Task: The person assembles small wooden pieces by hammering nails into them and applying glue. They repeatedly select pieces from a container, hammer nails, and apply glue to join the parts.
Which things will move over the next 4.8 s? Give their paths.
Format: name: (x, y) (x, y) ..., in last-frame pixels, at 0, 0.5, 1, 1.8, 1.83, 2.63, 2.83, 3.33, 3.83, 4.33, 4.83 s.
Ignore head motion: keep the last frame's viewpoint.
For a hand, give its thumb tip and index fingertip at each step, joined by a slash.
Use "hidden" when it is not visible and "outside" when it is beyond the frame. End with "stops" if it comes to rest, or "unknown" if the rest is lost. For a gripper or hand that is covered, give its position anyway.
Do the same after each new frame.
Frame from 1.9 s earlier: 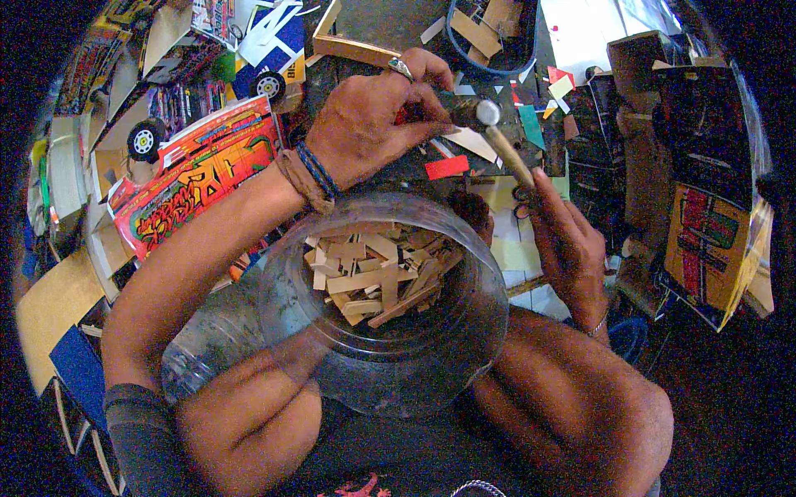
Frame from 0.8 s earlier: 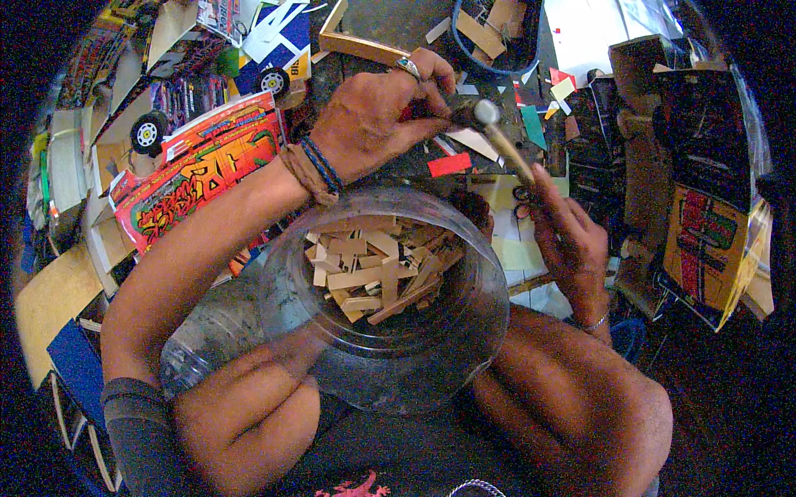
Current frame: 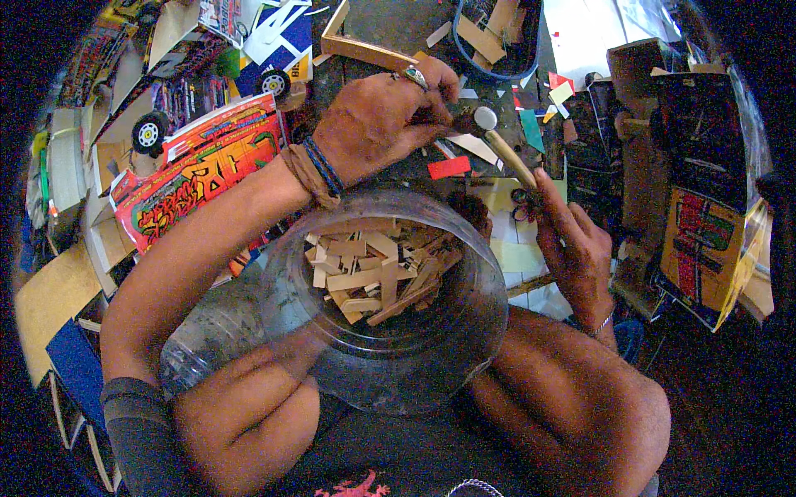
wooden-handled hammer: (512, 162) (552, 176) (513, 161) (526, 153) (526, 150) (518, 164) (520, 162) (522, 159) (554, 139) (553, 138) (587, 145)
short white-faced wooden piece: (473, 145) (476, 141) (473, 145) (479, 148) (479, 142) (459, 123) (460, 114) (497, 189) (512, 171) (515, 172) (545, 171)
long L-shaped wooden strip: (367, 52) (367, 52) (367, 52) (367, 52) (367, 52) (367, 52) (367, 52) (367, 52) (428, 69) (402, 30) (525, 77)
left hand: (446, 133)/(432, 118) (446, 130)/(436, 114) (449, 129)/(445, 103) (454, 126)/(460, 105) (451, 122)/(456, 104) (422, 98)/(426, 110) (428, 100)/(429, 103) (481, 187)/(490, 169) (404, 95)/(434, 72) (420, 33)/(435, 21) (522, 84)/(516, 36)
right hand: (544, 219)/(539, 175) (545, 217)/(549, 175) (538, 220)/(534, 176) (540, 201)/(551, 159) (539, 200)/(548, 159) (530, 205)/(539, 160) (534, 207)/(544, 169) (491, 199)/(511, 176) (498, 184)/(519, 161) (508, 186)/(511, 158) (546, 188)/(541, 159)

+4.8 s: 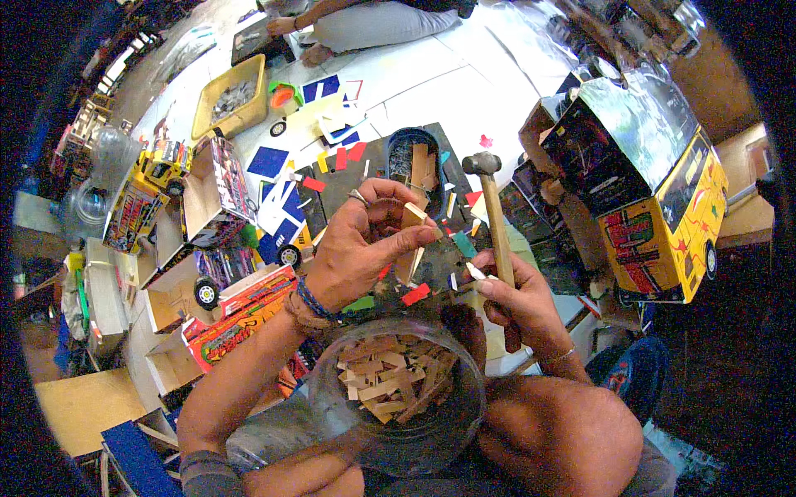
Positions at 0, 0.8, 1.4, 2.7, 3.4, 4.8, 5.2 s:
wooden-handled hammer: (500, 239) (520, 218) (503, 200) (495, 195) (493, 191) (483, 195) (481, 194)
short white-faced wooden piece: (476, 272) (491, 247) (470, 242) (464, 239) (462, 240) (461, 234) (463, 233)
long L-shaped wooden strip: (408, 242) (418, 246) (421, 257) (397, 262) (394, 263) (391, 263) (398, 256)
left hand: (426, 233)/(417, 198) (419, 255)/(429, 223) (432, 279)/(434, 235) (434, 269)/(433, 237) (437, 266)/(434, 234) (438, 265)/(436, 246) (431, 257)/(439, 243)
right hand: (477, 284)/(474, 264) (494, 258)/(490, 233) (473, 254)/(473, 222) (472, 247)/(474, 210) (472, 250)/(472, 210) (469, 243)/(467, 201) (470, 247)/(462, 207)

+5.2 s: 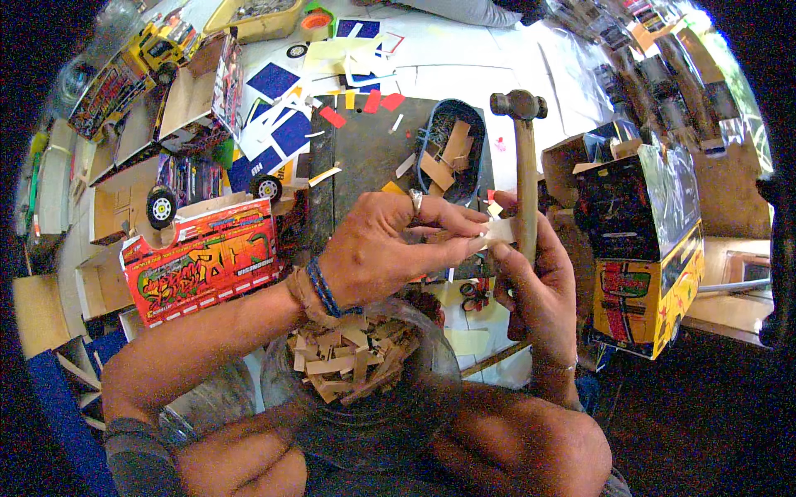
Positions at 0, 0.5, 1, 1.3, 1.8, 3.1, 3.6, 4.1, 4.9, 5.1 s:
wooden-handled hammer: (527, 199) (577, 257) (583, 282) (569, 271) (549, 251) (553, 272) (557, 274) (538, 269) (547, 231) (489, 250)
short white-faced wooden piece: (500, 231) (502, 234) (503, 233) (501, 235) (501, 238) (489, 235) (493, 235) (483, 236) (484, 211) (480, 235)
long L-shaped wooden strip: (450, 235) (445, 238) (442, 237) (441, 237) (444, 241) (445, 239) (446, 239) (445, 238) (440, 233) (417, 219)
left hand: (466, 245)/(474, 232) (464, 251)/(474, 237) (466, 251)/(472, 238) (465, 250)/(471, 236) (465, 258)/(470, 232) (456, 252)/(468, 215) (459, 251)/(469, 208) (459, 251)/(467, 205) (450, 224)/(455, 184) (449, 226)/(467, 193)
right hand: (499, 247)/(499, 204) (570, 293)/(589, 234) (576, 321)/(583, 263) (565, 318)/(574, 263) (546, 304)/(556, 239) (548, 316)/(553, 263) (546, 315)/(558, 261) (539, 317)/(543, 265) (535, 269)/(558, 224) (490, 280)/(504, 239)

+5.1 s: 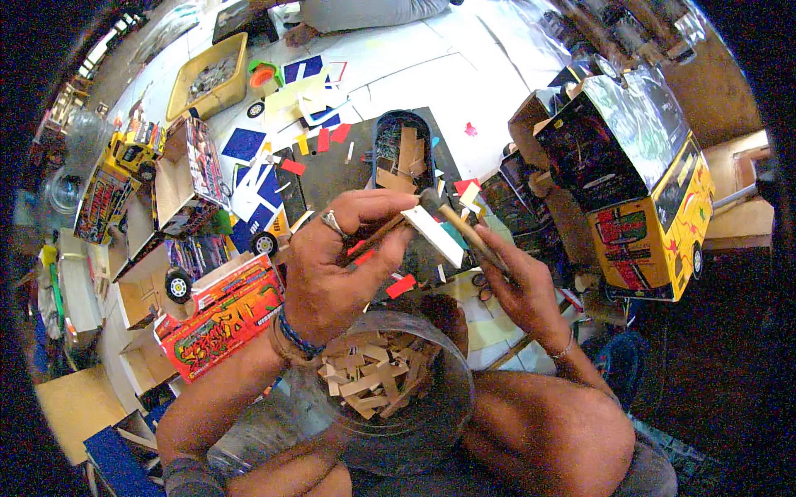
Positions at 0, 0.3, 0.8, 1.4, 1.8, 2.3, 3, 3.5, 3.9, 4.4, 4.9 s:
wooden-handled hammer: (474, 240) (446, 264) (425, 254) (435, 260) stops
short white-faced wooden piece: (433, 235) (442, 273) (445, 284) (453, 301) (454, 319) (454, 323) (452, 320) (450, 320) (454, 317) (444, 325) (437, 303)
long L-shaped wooden strip: (369, 240) (385, 259) (408, 276) (435, 295) hidden hidden hidden hidden hidden hidden hidden
left hand: (400, 237)/(407, 201) (408, 267)/(410, 234) (414, 285)/(436, 266) (424, 304)/(443, 288) (426, 327)/(453, 314) (427, 328)/(453, 319) (426, 329)/(451, 317) (425, 329)/(450, 317) (426, 325)/(454, 313) (414, 317)/(433, 303) (400, 319)/(429, 304)
right hand: (484, 268)/(483, 225) (462, 286)/(452, 251) (443, 268)/(450, 246) (446, 326)/(451, 287) (456, 336)/(463, 298) (458, 336)/(465, 303) (459, 335)/(466, 305) (457, 336)/(462, 305) (459, 330)/(465, 295) (507, 320)/(497, 318) (535, 362)/(509, 360)

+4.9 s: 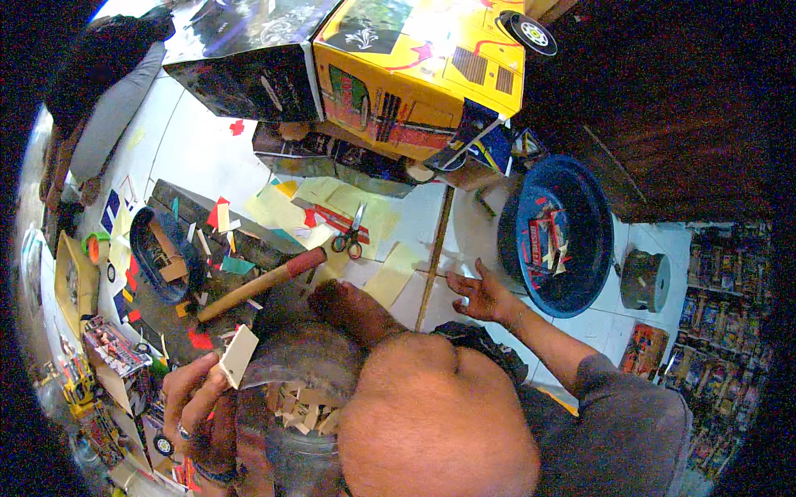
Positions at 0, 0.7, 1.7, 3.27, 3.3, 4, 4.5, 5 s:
short white-faced wooden piece: (239, 355) (280, 349) (271, 339) (280, 341) (280, 341) (280, 342) (279, 339) (203, 284)
long L-shaped wooden strip: hidden (263, 364) (257, 356) (270, 357) (270, 357) (271, 357) (265, 349) (166, 310)
white glue bottle with long nozzle: hidden (411, 243) (357, 303) (345, 307) (344, 306) (334, 300) (332, 303) (300, 286)
left hand: (229, 388)/(216, 375) (277, 384)/(260, 361) (272, 372)/(243, 350) (274, 377)/(254, 351) (274, 376)/(255, 351) (276, 376)/(256, 350) (269, 369)/(250, 343) (176, 323)/(166, 292)
right hand: (474, 260)/(447, 276) (421, 215)/(406, 229) (374, 383)/(382, 271) (363, 384)/(365, 258) (362, 384)/(365, 259) (351, 379)/(353, 255) (341, 377)/(340, 254) (317, 373)/(307, 252)

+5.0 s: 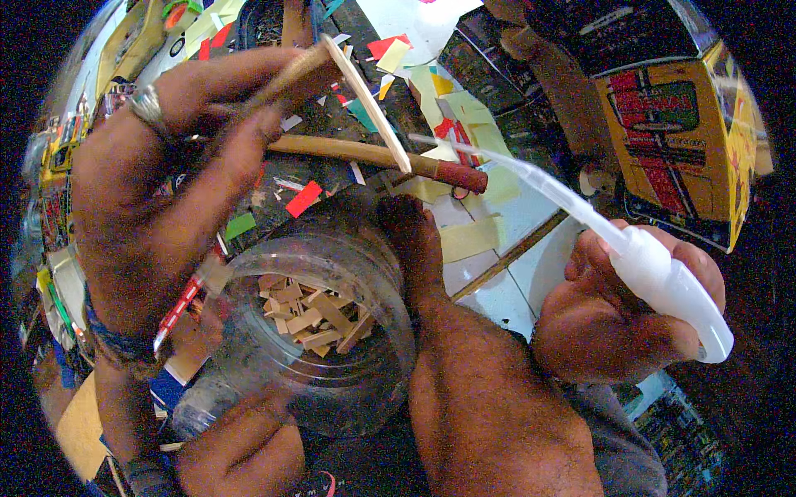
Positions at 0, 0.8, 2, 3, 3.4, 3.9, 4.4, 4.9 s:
short white-faced wooden piece: (368, 103) (384, 175) (392, 176) (374, 190) (371, 193) (373, 193) (370, 192) (390, 158)
long L-shaped wooden strip: (267, 94) (278, 206) (288, 206) (294, 206) (296, 209) (298, 209) (295, 207) (295, 177)
white glue bottle with long nozzle: (659, 280) (500, 307) (455, 310) (504, 310) (503, 301) (503, 296) (522, 311) (589, 207)
left hand: (267, 125)/(292, 70) (302, 200)/(316, 154) (305, 208)/(320, 160) (314, 212)/(331, 156) (313, 222)/(329, 162) (307, 223)/(318, 168) (313, 221)/(326, 160) (310, 221)/(309, 120)
right hand: (592, 389)/(671, 246) (423, 353)/(518, 248) (373, 327)/(469, 272) (430, 351)/(528, 247) (427, 327)/(521, 236) (417, 331)/(517, 227) (456, 378)/(546, 256) (581, 216)/(587, 202)

